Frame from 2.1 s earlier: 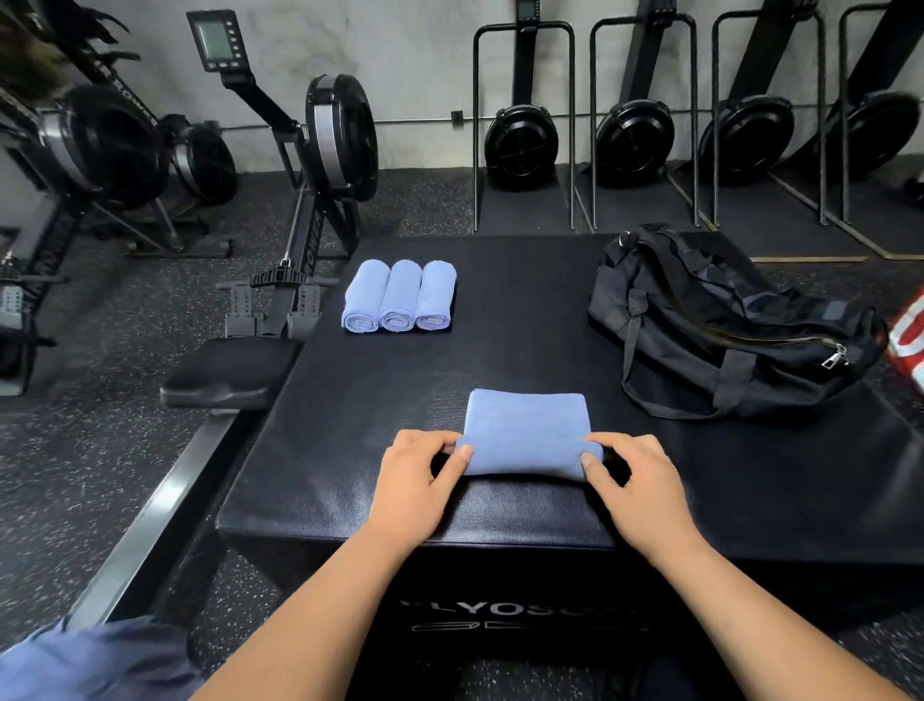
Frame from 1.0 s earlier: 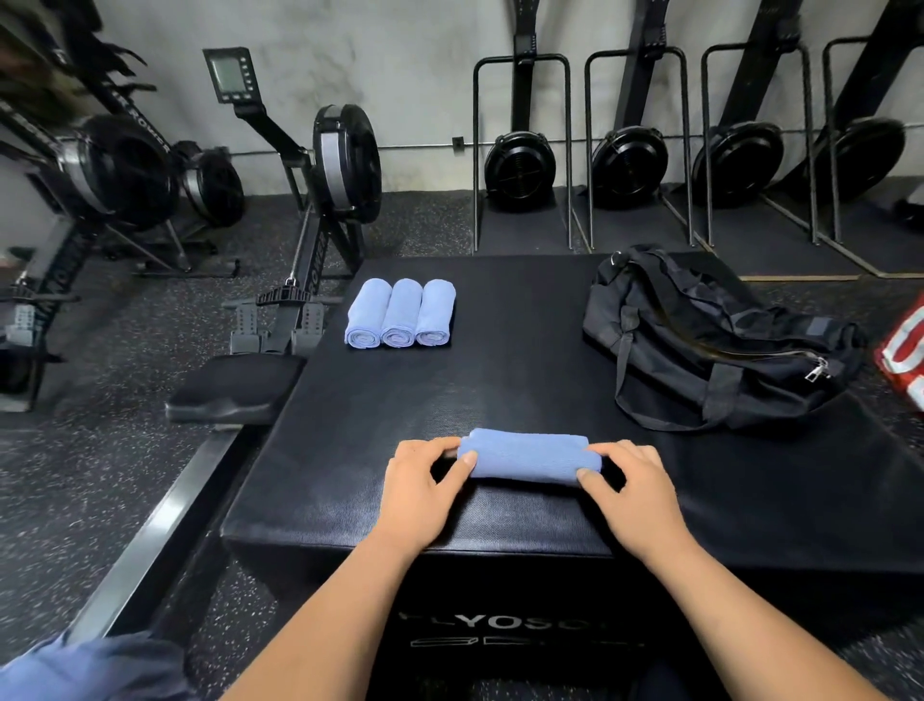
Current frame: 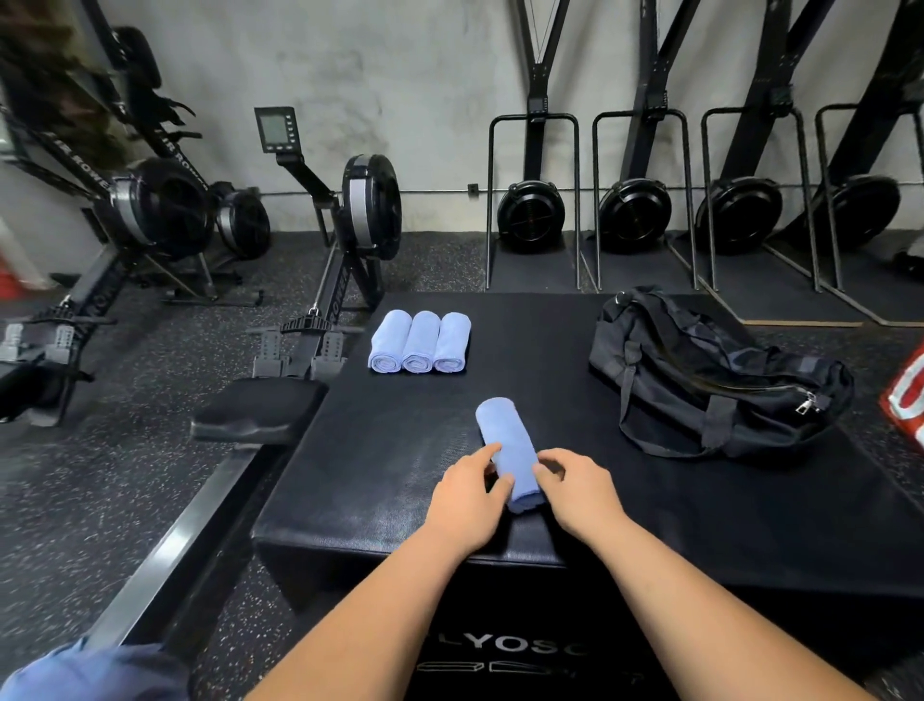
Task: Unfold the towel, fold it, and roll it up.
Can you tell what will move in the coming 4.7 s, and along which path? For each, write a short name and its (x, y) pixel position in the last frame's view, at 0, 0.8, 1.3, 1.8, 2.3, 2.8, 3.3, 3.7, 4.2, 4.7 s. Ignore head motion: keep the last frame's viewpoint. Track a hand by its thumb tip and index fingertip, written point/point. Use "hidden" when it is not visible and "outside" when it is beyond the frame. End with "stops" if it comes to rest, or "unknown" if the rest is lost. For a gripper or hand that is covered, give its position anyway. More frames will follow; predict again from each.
light blue towel: (510, 452) (497, 413) (493, 367) (485, 345) (483, 342) (483, 342) (483, 342) (483, 342) hidden hidden
left hand: (509, 475)/(497, 444) (473, 445)/(472, 418) (471, 394)/(468, 377) (467, 395)/(460, 378) (458, 395)/(436, 371) (341, 449)/(312, 418) (161, 609)/(124, 580) outside outside outside
right hand: (542, 467)/(537, 455) (494, 438)/(499, 406) (490, 383)/(491, 360) (483, 361)/(483, 340) (471, 373)/(479, 349) (373, 414)/(382, 377) (168, 557)/(179, 504) (65, 685)/(80, 626) outside/(68, 686) outside/(57, 694)

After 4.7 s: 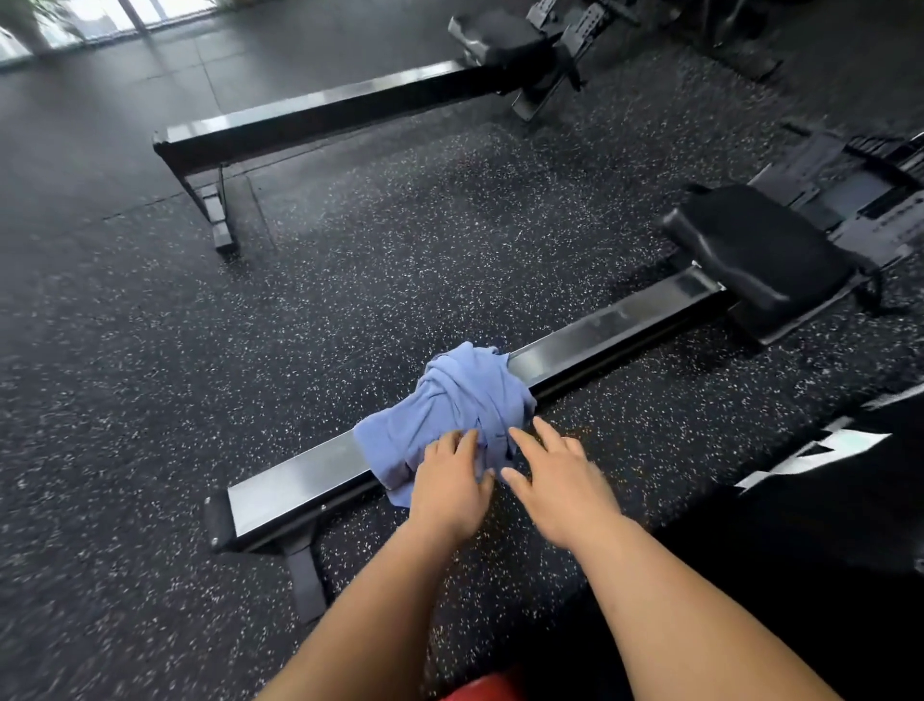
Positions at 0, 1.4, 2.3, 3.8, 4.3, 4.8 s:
light blue towel with lettering: (469, 405) (466, 405) (505, 414) outside outside outside
left hand: (489, 469)/(474, 431) (467, 425)/(458, 391) (495, 388)/(497, 355) unknown
right hand: (507, 465)/(514, 422) (516, 417)/(500, 386) (562, 378)/(529, 360) unknown

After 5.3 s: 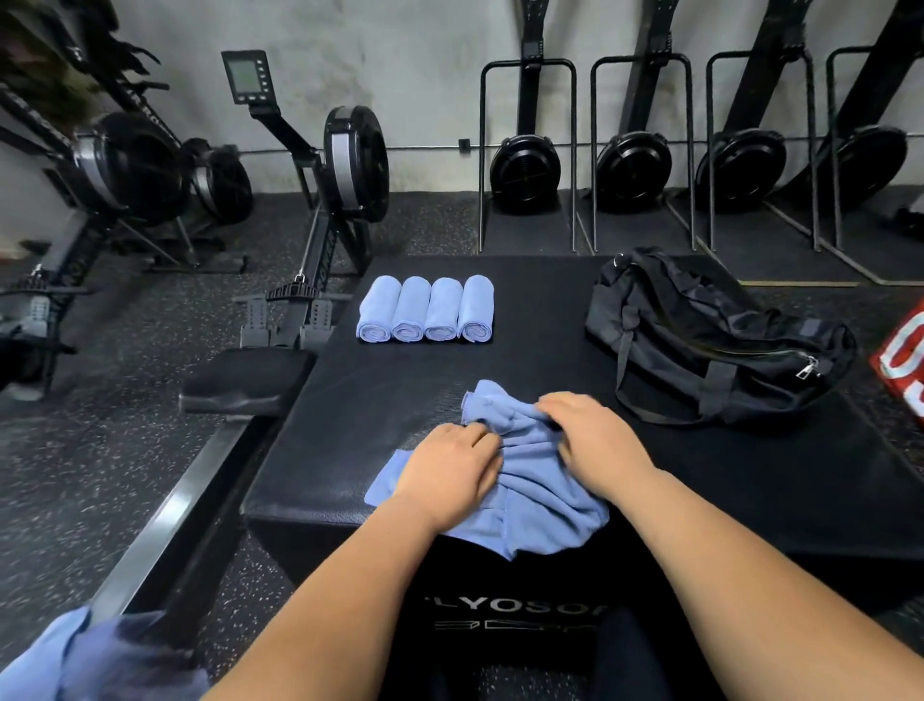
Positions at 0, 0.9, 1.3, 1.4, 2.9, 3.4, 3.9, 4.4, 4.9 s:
light blue towel with lettering: (520, 474) (515, 453) (506, 443) (499, 441) (518, 432) (515, 427) (515, 421) (509, 415) (507, 414)
left hand: (496, 452)/(485, 458) (491, 442)/(465, 436) (475, 420)/(450, 388) (468, 416)/(442, 383) (463, 474)/(473, 462) (450, 462)/(451, 457) (483, 483)/(481, 476) (426, 432)/(430, 421) (451, 455)/(443, 457)
right hand: (566, 438)/(541, 414) (535, 437)/(552, 399) (517, 423)/(551, 383) (513, 419)/(551, 378) (617, 453)/(604, 443) (593, 471)/(587, 457) (568, 491)/(565, 469) (564, 471)/(558, 466) (535, 464)/(547, 461)

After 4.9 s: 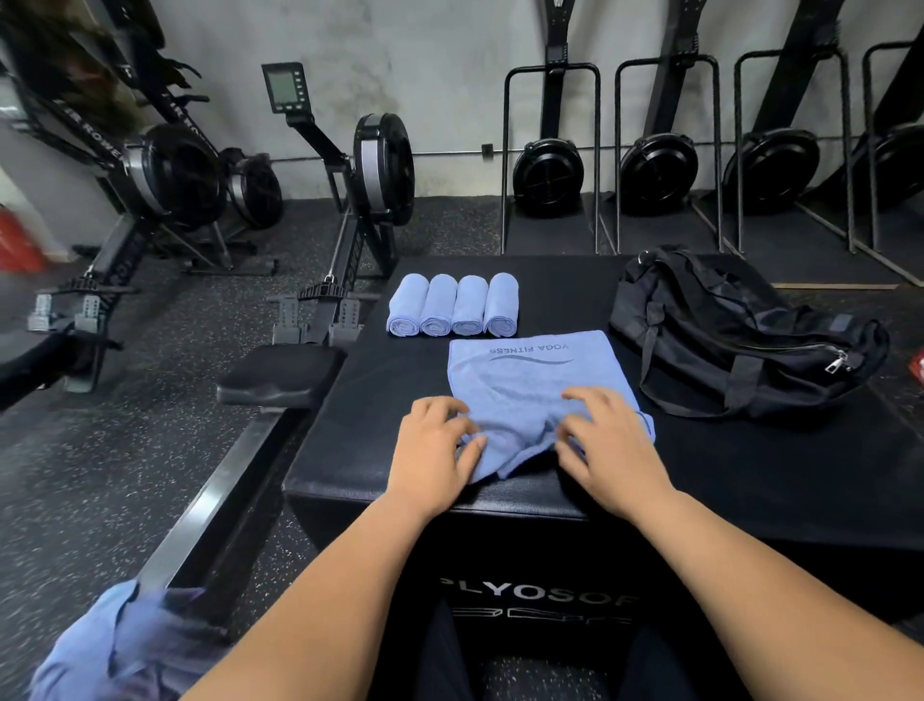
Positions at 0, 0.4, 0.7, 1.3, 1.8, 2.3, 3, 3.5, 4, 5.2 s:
light blue towel with lettering: (534, 400) (538, 422) (540, 427) (542, 414) (542, 404) (544, 406) (546, 444) stops
left hand: (480, 438)/(472, 440) (451, 451)/(455, 433) (481, 509)/(477, 487) (467, 488)/(460, 483) (452, 369)/(444, 374) (481, 412)/(478, 416) (459, 413)/(452, 426) (451, 360)/(450, 366) (448, 368)/(449, 374) (453, 362)/(451, 366)
right hand: (560, 449)/(572, 446) (645, 454)/(630, 437) (615, 484)/(604, 479) (644, 434)/(640, 430) (634, 388)/(644, 383) (612, 419)/(609, 413) (645, 418)/(644, 420) (640, 363)/(637, 372) (622, 362)/(623, 370) (626, 359)/(626, 362)

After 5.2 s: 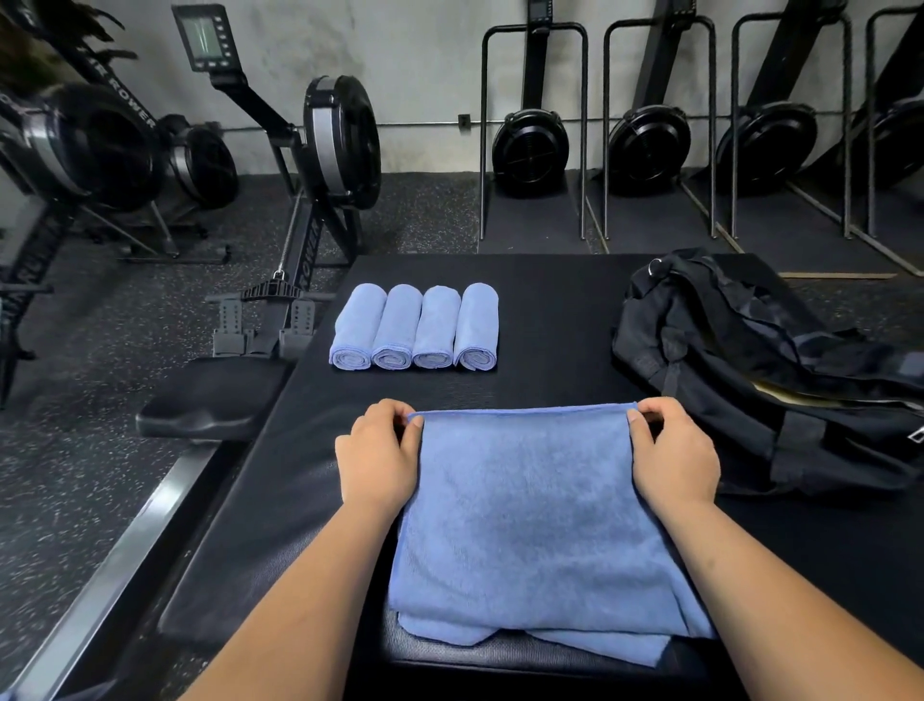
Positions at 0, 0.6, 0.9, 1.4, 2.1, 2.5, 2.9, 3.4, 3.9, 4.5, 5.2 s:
light blue towel with lettering: (537, 523) (542, 517) (548, 536) (591, 491) (574, 537) outside outside (534, 597) (529, 546) (523, 517) (523, 517)
left hand: (412, 416)/(410, 421) (409, 413)/(405, 407) (382, 397)/(384, 389) (295, 262)/(295, 271) (169, 154)/(163, 169) (145, 324)/(146, 348) (270, 380)/(271, 389) (378, 438)/(383, 435) (446, 460)/(409, 411) (487, 454)/(450, 410) (465, 577)/(449, 499)
right hand: (639, 411)/(639, 414) (668, 420)/(658, 408) (715, 399)/(710, 393) (914, 260)/(901, 251) outside outside (862, 377)/(841, 378) (704, 435)/(685, 433) (594, 456)/(600, 424) (557, 450)/(587, 414) (571, 557)/(576, 495)

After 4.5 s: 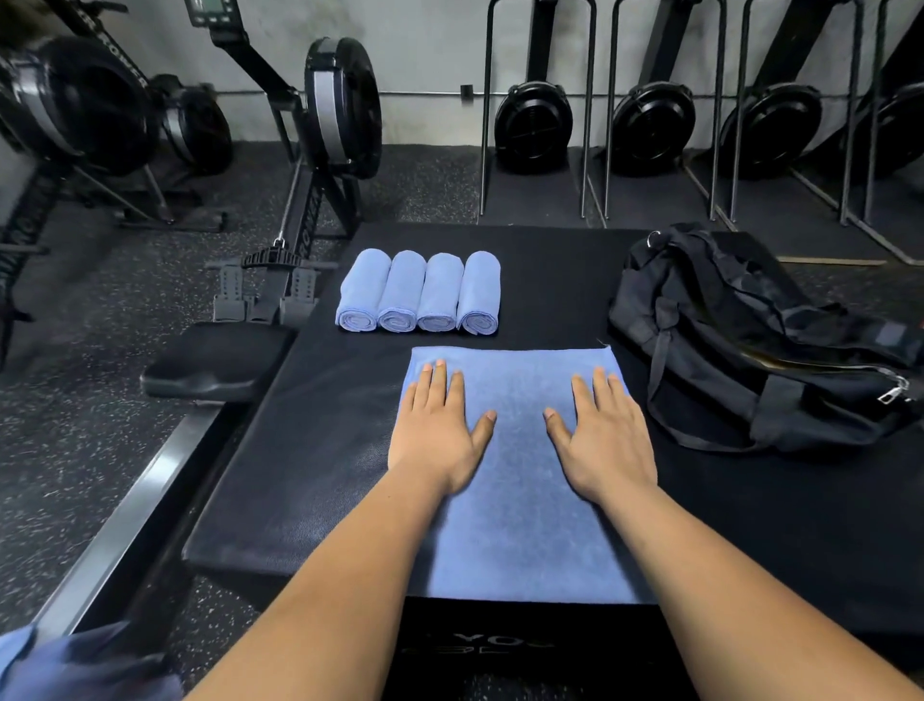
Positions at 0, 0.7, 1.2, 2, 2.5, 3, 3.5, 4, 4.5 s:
light blue towel with lettering: (520, 465) (520, 465) (520, 465) (520, 465) (525, 455) (524, 454) (521, 476) (528, 472) (525, 490)
left hand: (489, 409)/(453, 370) (468, 515)/(453, 449) (461, 596)/(463, 505) (436, 571)/(453, 537) (414, 534)/(395, 559) (401, 551)/(392, 553) (377, 550)/(380, 556) (398, 468)/(402, 451) (397, 531)/(408, 504)
right hand: (554, 407)/(583, 377) (565, 499)/(570, 448) (607, 581)/(599, 505) (618, 595)/(610, 531) (648, 549)/(655, 543) (671, 532)/(672, 517) (669, 564)/(683, 560) (670, 487)/(672, 461) (668, 547)/(661, 533)

